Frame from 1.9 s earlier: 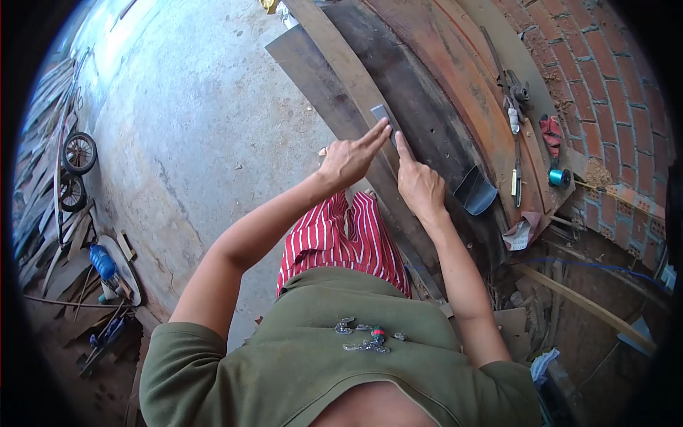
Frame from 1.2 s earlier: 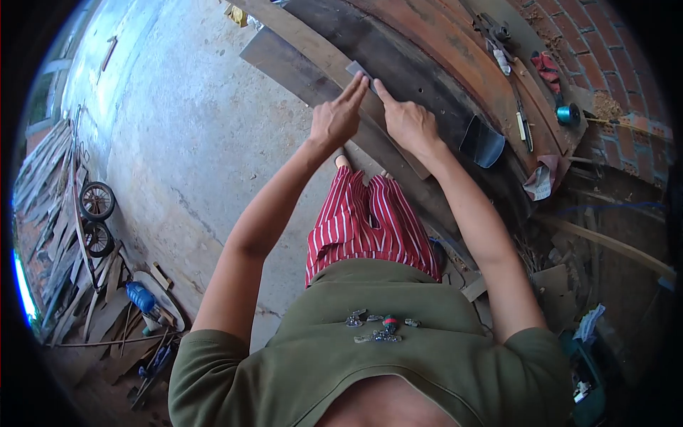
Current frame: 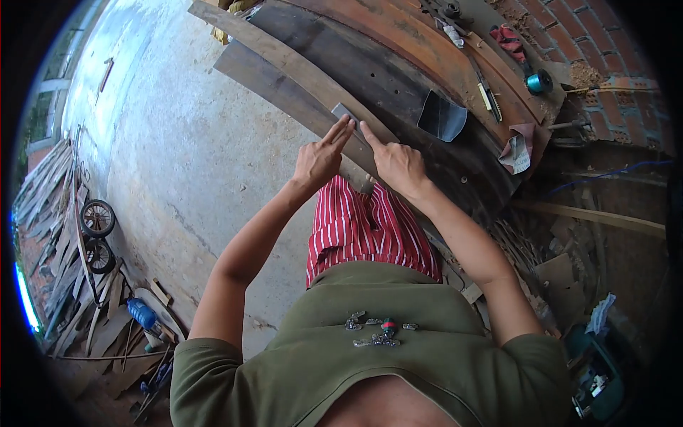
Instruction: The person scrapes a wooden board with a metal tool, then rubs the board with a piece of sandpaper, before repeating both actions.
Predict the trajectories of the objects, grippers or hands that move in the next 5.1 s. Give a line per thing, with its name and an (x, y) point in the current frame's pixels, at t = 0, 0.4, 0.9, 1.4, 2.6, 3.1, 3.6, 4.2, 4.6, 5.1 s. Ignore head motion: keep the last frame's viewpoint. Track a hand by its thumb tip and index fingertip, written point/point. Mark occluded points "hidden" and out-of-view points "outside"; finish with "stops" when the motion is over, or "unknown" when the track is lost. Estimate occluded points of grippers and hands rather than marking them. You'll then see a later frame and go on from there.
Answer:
metal chisel with wooden handle: (361, 127) (372, 139) (362, 126) (350, 118) (324, 81) (316, 74) (300, 69) (294, 74) (278, 57) (270, 40)
left hand: (333, 154)/(351, 122) (342, 163)/(362, 133) (335, 150)/(349, 119) (325, 140)/(337, 109) (298, 100)/(313, 75) (292, 95)/(304, 68) (279, 95)/(289, 67) (273, 98)/(283, 70) (263, 77)/(268, 53) (257, 62)/(262, 39)
right hand: (383, 155)/(368, 124) (396, 165)/(377, 133) (383, 152)/(366, 120) (373, 142)/(354, 111) (341, 104)/(328, 76) (332, 94)/(318, 67) (314, 85)/(301, 62) (312, 94)/(298, 68) (293, 74)/(282, 52) (282, 54)/(273, 34)

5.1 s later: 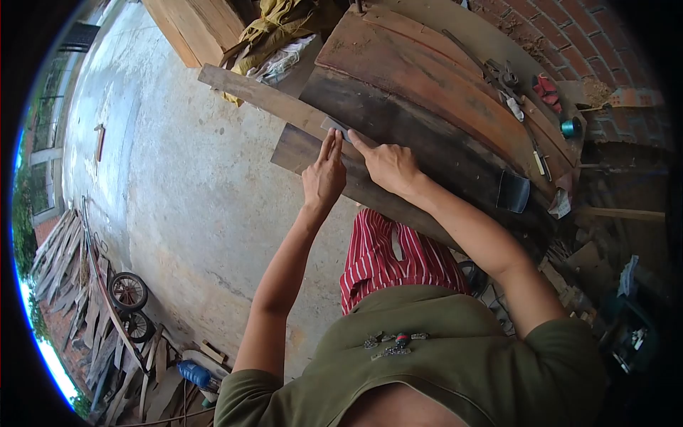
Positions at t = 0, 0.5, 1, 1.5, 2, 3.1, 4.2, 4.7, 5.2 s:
long narrow wooden board: (331, 130) (331, 130) (346, 144) (353, 148) (339, 159) (363, 139) stops
metal chisel with wooden handle: (350, 136) (320, 125) (473, 115) (479, 123) (479, 123) (510, 259) (490, 245) (477, 232) (469, 224)
left hand: (338, 162)/(338, 132) (312, 147)/(309, 121) (389, 181)/(408, 156) (398, 185)/(408, 160) (405, 203)/(411, 186) (506, 276)/(524, 252) (502, 271)/(497, 227) (493, 259)/(484, 216) (489, 254)/(476, 209)
right hand: (376, 159)/(356, 131) (342, 144)/(321, 119) (472, 140)/(476, 119) (467, 226)/(477, 207) (465, 240)/(469, 224) (522, 281)/(522, 262) (505, 267)/(501, 247) (493, 254)/(487, 233) (485, 250)/(479, 226)

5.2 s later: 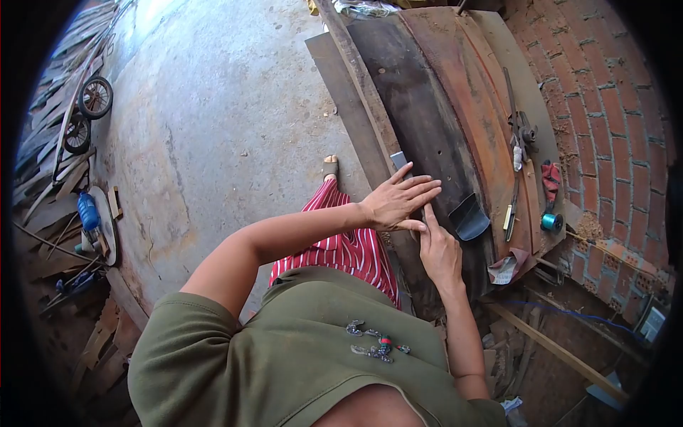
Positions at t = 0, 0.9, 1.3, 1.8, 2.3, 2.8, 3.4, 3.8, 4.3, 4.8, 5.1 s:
long narrow wooden board: (379, 120) (379, 120) (379, 120) (379, 120) (379, 120) (379, 120) (385, 94) (382, 99) (381, 96) stops
metal chisel with wooden handle: (420, 196) (399, 141) (394, 120) (390, 112) (381, 100) (372, 79) (384, 92) (382, 111) (383, 103) (379, 90) (377, 97)
left hand: (424, 232)/(437, 186) (408, 169)/(416, 126) (402, 145)/(408, 106) (394, 132)/(402, 95) (386, 119)/(393, 85) (375, 92)/(381, 61) (381, 154)/(397, 136) (384, 170)/(386, 155) (379, 178)/(401, 154) (380, 175)/(407, 150) (377, 174)/(402, 146)
right hand: (421, 228)/(430, 200) (400, 163)/(406, 136) (393, 143)/(400, 119) (389, 133)/(395, 108) (377, 113)/(385, 94) (370, 95)/(377, 75) (384, 106)/(388, 86) (382, 129)/(389, 107) (382, 121)/(389, 99) (376, 107)/(384, 87) (370, 106)/(379, 85)

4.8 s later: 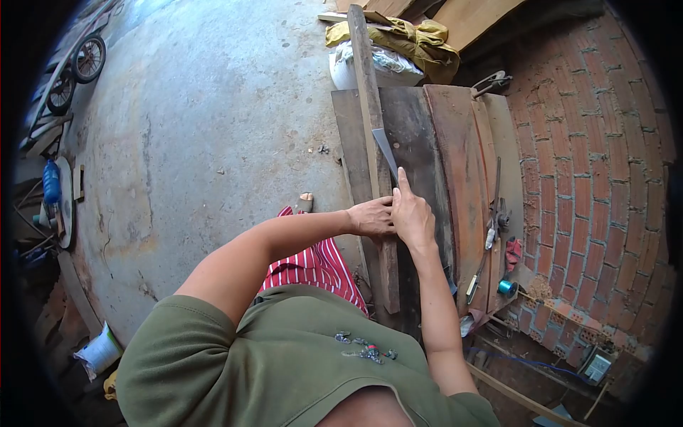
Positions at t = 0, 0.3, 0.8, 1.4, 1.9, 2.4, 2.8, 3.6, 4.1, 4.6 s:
long narrow wooden board: (377, 151) (376, 148) (376, 147) (374, 147) (374, 150) (375, 170) (374, 173) (374, 170) (375, 165) (375, 158)
metal chisel with wooden handle: (396, 172) (394, 179) (393, 166) (387, 130) (396, 150) (394, 168) (394, 161) (386, 128) (382, 104) (376, 78)
left hand: (376, 245)/(404, 228) (373, 243)/(399, 220) (378, 241)/(407, 221) (376, 240)/(407, 222) (376, 226)/(404, 214) (381, 259)/(398, 248) (372, 240)/(403, 222) (377, 240)/(397, 223) (373, 220)/(396, 197) (374, 218)/(394, 197)
right hand: (395, 195)/(404, 174) (391, 193)/(401, 172) (393, 186)/(401, 166) (387, 146)/(395, 126) (398, 164)/(405, 145) (394, 187)/(404, 165) (394, 177)/(402, 158) (386, 146)/(393, 127) (381, 119)/(389, 104) (374, 89)/(381, 75)

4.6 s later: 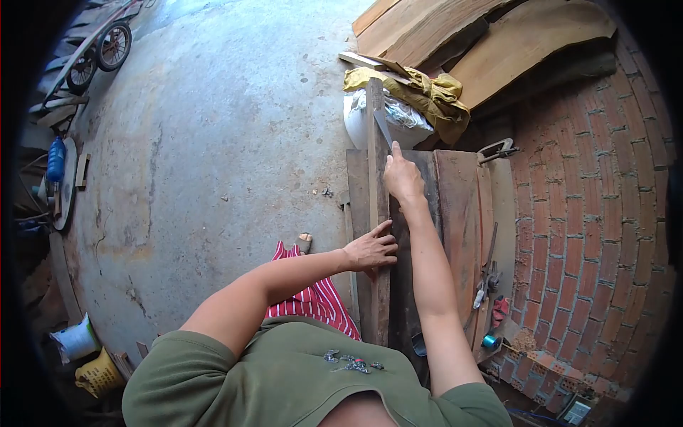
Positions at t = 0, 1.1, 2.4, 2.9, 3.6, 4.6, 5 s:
long narrow wooden board: (380, 219) (380, 210) (379, 204) (380, 207) (381, 202) stops
metal chisel with wooden handle: (392, 145) hidden (388, 129) (391, 140) (391, 111) (385, 111) (385, 110)
left hand: (372, 277)/(394, 260) (384, 259)/(391, 257) (384, 260)/(391, 259) (384, 260)/(392, 258) (385, 256)/(394, 254) stops

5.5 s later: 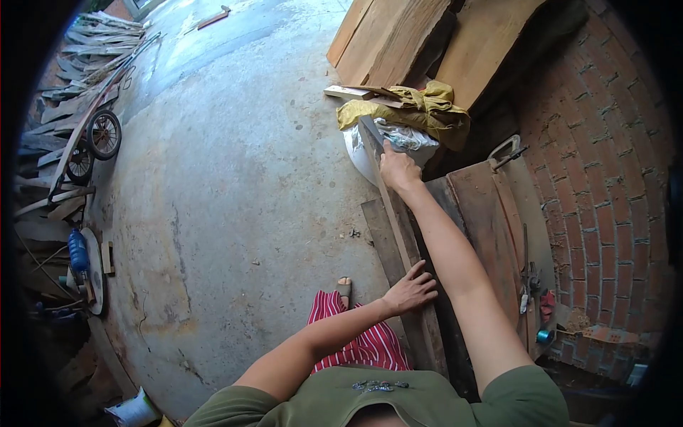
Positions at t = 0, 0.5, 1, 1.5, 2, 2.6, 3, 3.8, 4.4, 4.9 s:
long narrow wooden board: (407, 243) (407, 248) (413, 263) (423, 302) (427, 303) (421, 287) (420, 284) (421, 281) (419, 275) (416, 267)
metal chisel with wooden handle: (383, 145) (403, 207) (441, 279) (455, 326) (446, 334) (442, 313) (440, 304) (431, 276) (427, 253) (415, 216)
left hand: (427, 295)/(431, 293) (421, 300)/(437, 289) (414, 308)/(434, 290) (416, 343)/(442, 333) (416, 357)/(438, 355) (426, 345)/(441, 325) (431, 347)/(444, 323) (425, 351)/(442, 323) (431, 351)/(443, 323) (431, 349)/(444, 324)
right hand: (381, 157)/(388, 142) (403, 227)/(411, 206) (441, 302)/(446, 288) (452, 343)/(457, 331) (448, 350)/(453, 331) (446, 336)/(445, 312) (442, 322)/(444, 299) (434, 295)/(435, 272) (429, 270)/(428, 248) (417, 231)/(417, 209)

